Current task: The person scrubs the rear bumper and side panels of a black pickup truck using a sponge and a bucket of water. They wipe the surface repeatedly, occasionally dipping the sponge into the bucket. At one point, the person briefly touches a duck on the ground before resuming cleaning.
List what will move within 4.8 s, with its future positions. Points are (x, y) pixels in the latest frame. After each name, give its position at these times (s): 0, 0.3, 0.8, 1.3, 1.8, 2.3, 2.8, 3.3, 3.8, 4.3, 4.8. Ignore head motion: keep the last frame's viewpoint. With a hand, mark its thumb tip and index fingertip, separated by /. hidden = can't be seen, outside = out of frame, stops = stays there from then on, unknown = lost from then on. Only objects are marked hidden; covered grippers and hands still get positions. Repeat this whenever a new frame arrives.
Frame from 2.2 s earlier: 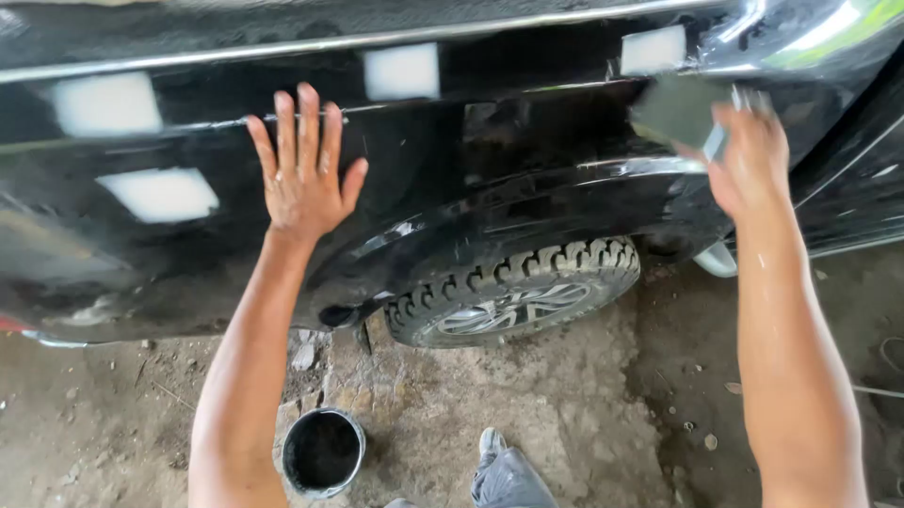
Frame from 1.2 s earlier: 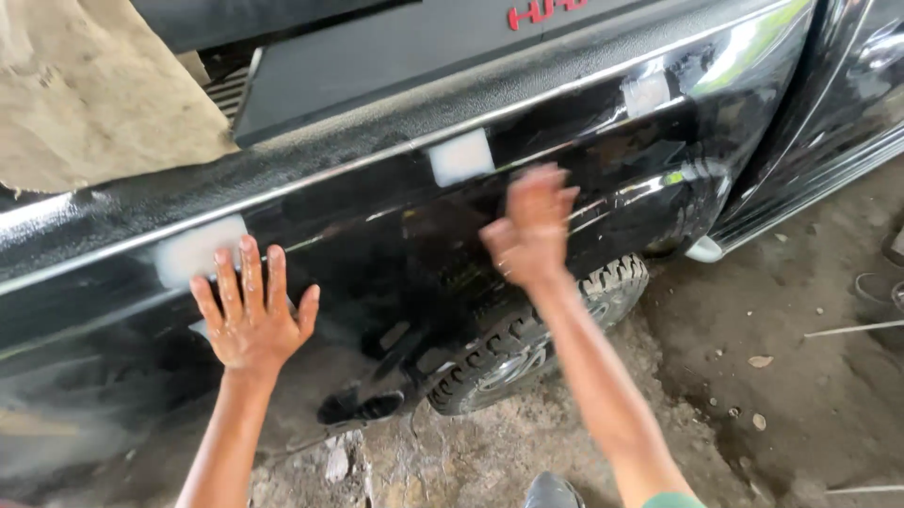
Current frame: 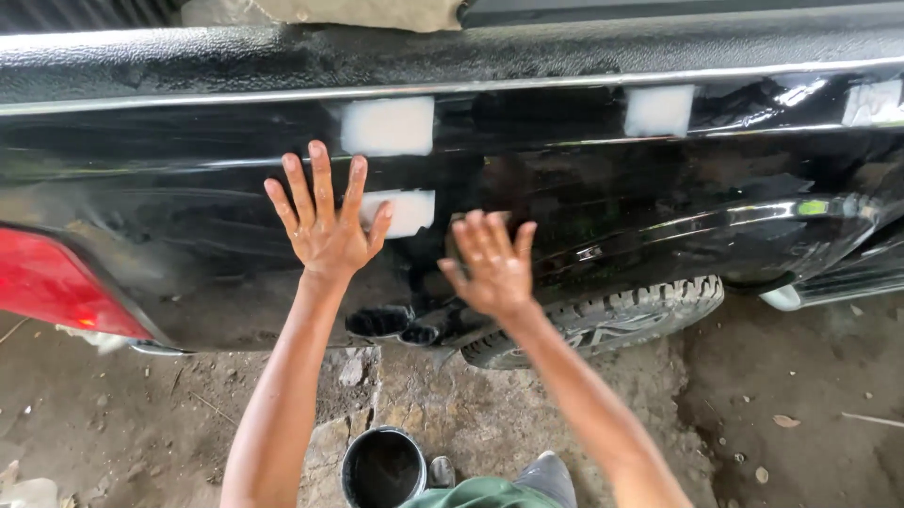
dark gray sanding pad: (477, 234) (505, 208) (421, 267) (477, 255) (683, 168) (785, 178) (830, 162) (795, 130) (795, 121) (849, 120) (760, 115)
left hand: (387, 200)/(358, 155) (385, 202)/(354, 159) (379, 207)/(349, 164) (380, 201)/(349, 155) (385, 202)/(348, 154) (392, 203)/(357, 155) (570, 188)/(574, 136) (567, 188)/(572, 136) stops
right hand: (458, 260)/(486, 217) (468, 241)/(511, 199) (423, 276)/(432, 227) (456, 272)/(475, 228) (626, 191)/(685, 154) (719, 172)/(794, 137) (810, 147)/(881, 135) (765, 152)/(828, 104) (779, 149)/(788, 90) (835, 128)/(830, 93) (749, 128)/(743, 94)

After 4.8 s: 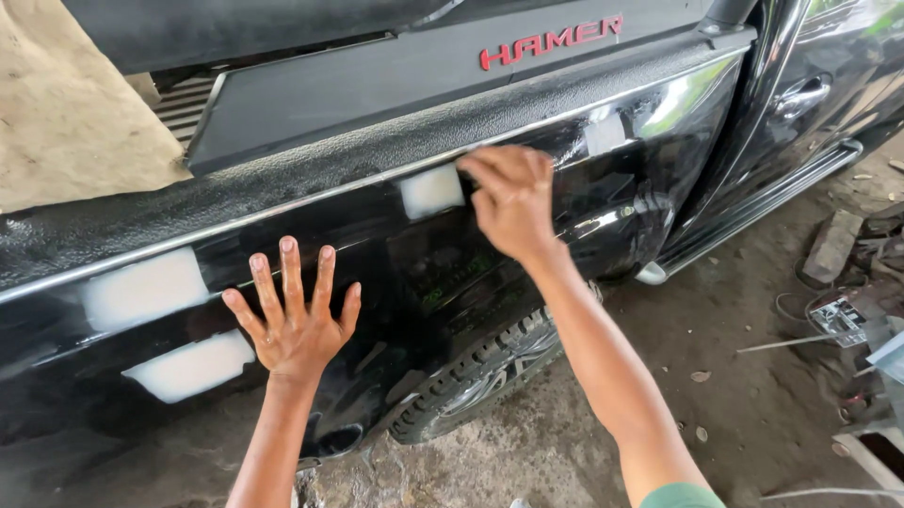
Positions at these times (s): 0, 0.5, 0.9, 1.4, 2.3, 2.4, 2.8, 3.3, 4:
dark gray sanding pad: (487, 176) (490, 173) (477, 180) (515, 175) (532, 172) (484, 219) (475, 222) (559, 206) (519, 218)
right hand: (487, 187)/(465, 165) (495, 184)/(464, 166) (480, 189)/(457, 165) (518, 194)/(490, 155) (535, 202)/(530, 133) (493, 228)/(478, 177) (485, 255)/(454, 187) (539, 236)/(538, 168) (528, 245)/(522, 184)

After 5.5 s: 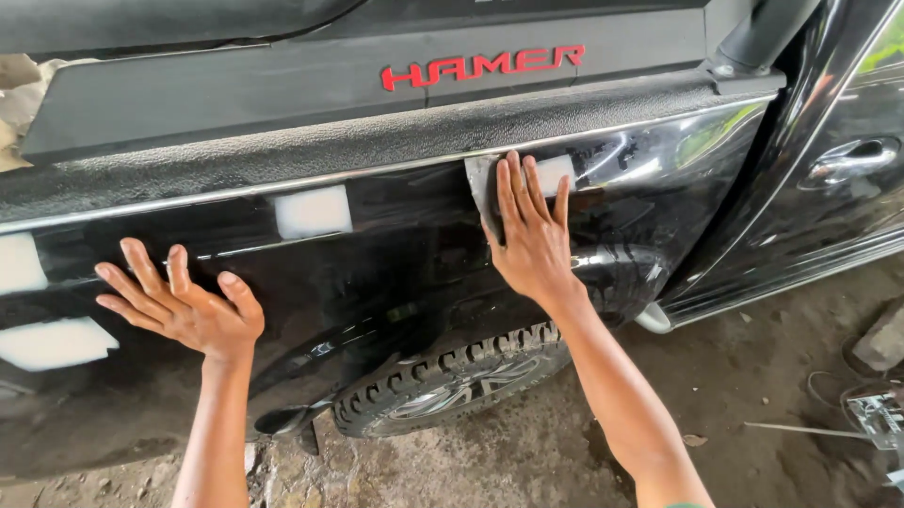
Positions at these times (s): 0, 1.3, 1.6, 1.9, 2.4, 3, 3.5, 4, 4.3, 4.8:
dark gray sanding pad: (494, 192) (469, 186) (490, 203) (487, 204) (497, 209) (365, 232) (468, 189) (393, 179) (453, 167) (376, 183)
right hand: (484, 225)/(506, 169) (484, 227)/(483, 160) (472, 225)/(503, 170) (470, 228)/(503, 173) (461, 231)/(501, 188) (342, 256)/(386, 211) (439, 208)/(474, 167) (385, 217)/(401, 162) (442, 212)/(450, 153) (386, 227)/(386, 159)

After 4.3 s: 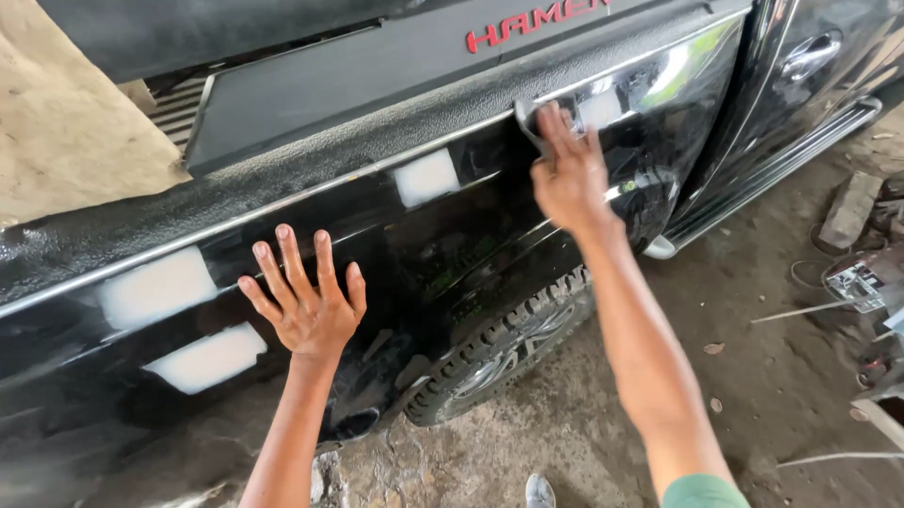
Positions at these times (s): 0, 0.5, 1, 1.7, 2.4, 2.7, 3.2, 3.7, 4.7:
dark gray sanding pad: (540, 124) (477, 154) (446, 187) (495, 170) (725, 223) (715, 220) (586, 285) (589, 223) hidden
left hand: (348, 267)/(317, 232) (346, 268)/(314, 233) (347, 268)/(315, 233) (344, 267)/(311, 232) (576, 164)/(544, 119) (656, 162)/(641, 116) (590, 281)/(574, 254) (586, 224)/(554, 206) (556, 241)/(524, 243)
right hand: (534, 168)/(535, 112) (490, 192)/(485, 128) (478, 215)/(472, 150) (472, 207)/(510, 157) (723, 227)/(732, 197) (720, 225)/(709, 223) (589, 282)/(575, 278) (624, 131)/(623, 126) (620, 130)/(619, 132)

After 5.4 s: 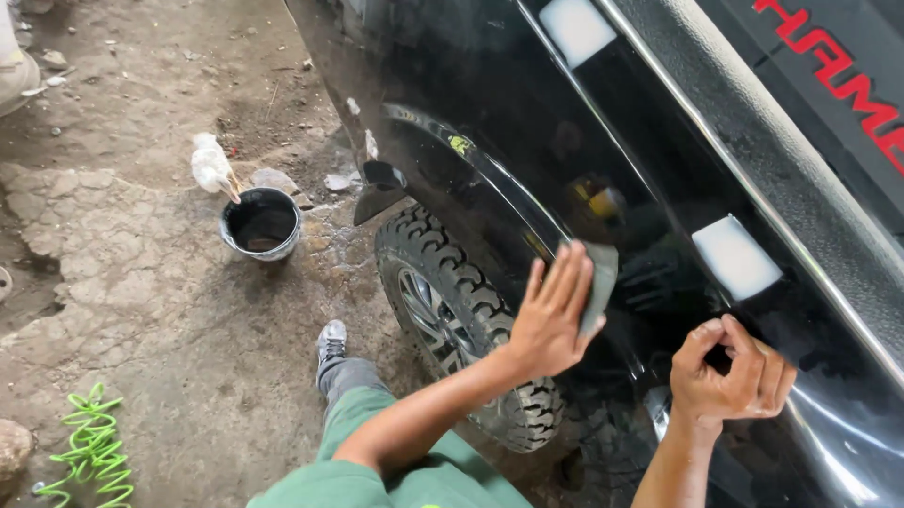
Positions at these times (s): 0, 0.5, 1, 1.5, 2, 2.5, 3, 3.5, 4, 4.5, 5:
dark gray sanding pad: (590, 285) (585, 276) (559, 239) (456, 169) (436, 157) (453, 166) (498, 196) (549, 175) (512, 57) outside (549, 107)
left hand: (589, 296)/(566, 238) (577, 285)/(560, 226) (556, 270)/(543, 217) (492, 209)/(465, 169) (473, 201)/(445, 161) (472, 194)/(441, 153) (502, 202)/(472, 154) (542, 202)/(538, 140) (535, 118)/(518, 63) (502, 60)/outside (533, 125)/(523, 53)
right hand: (731, 332)/(726, 327) (731, 333)/(725, 331) (720, 328)/(716, 327) (705, 329)/(701, 329) (560, 277)/(559, 278) (564, 274)/(561, 273) (560, 269)/(558, 268) (562, 269)/(562, 267) (554, 254)/(554, 252) (550, 247)/(551, 249) (547, 244)/(547, 246)

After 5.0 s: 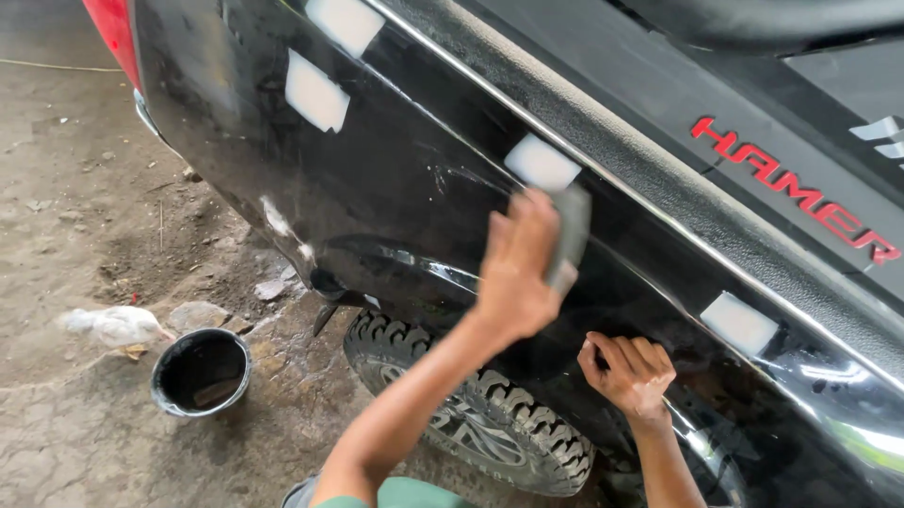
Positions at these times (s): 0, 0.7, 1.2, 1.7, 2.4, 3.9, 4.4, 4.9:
dark gray sanding pad: (562, 233) (390, 101) (458, 148) (399, 99) (405, 65) (472, 117) (490, 180) (472, 153)
left hand: (552, 249)/(520, 190) (437, 143)/(392, 98) (459, 154)/(445, 103) (447, 125)/(405, 67) (454, 85)/(412, 38) (489, 137)/(466, 85) (501, 199)/(504, 140) (479, 162)/(461, 106)
right hand: (592, 339)/(593, 341) (601, 339)/(602, 338) (606, 329)/(610, 327) (605, 332)/(609, 329) (603, 333)/(607, 333) (594, 329)/(597, 331) stops

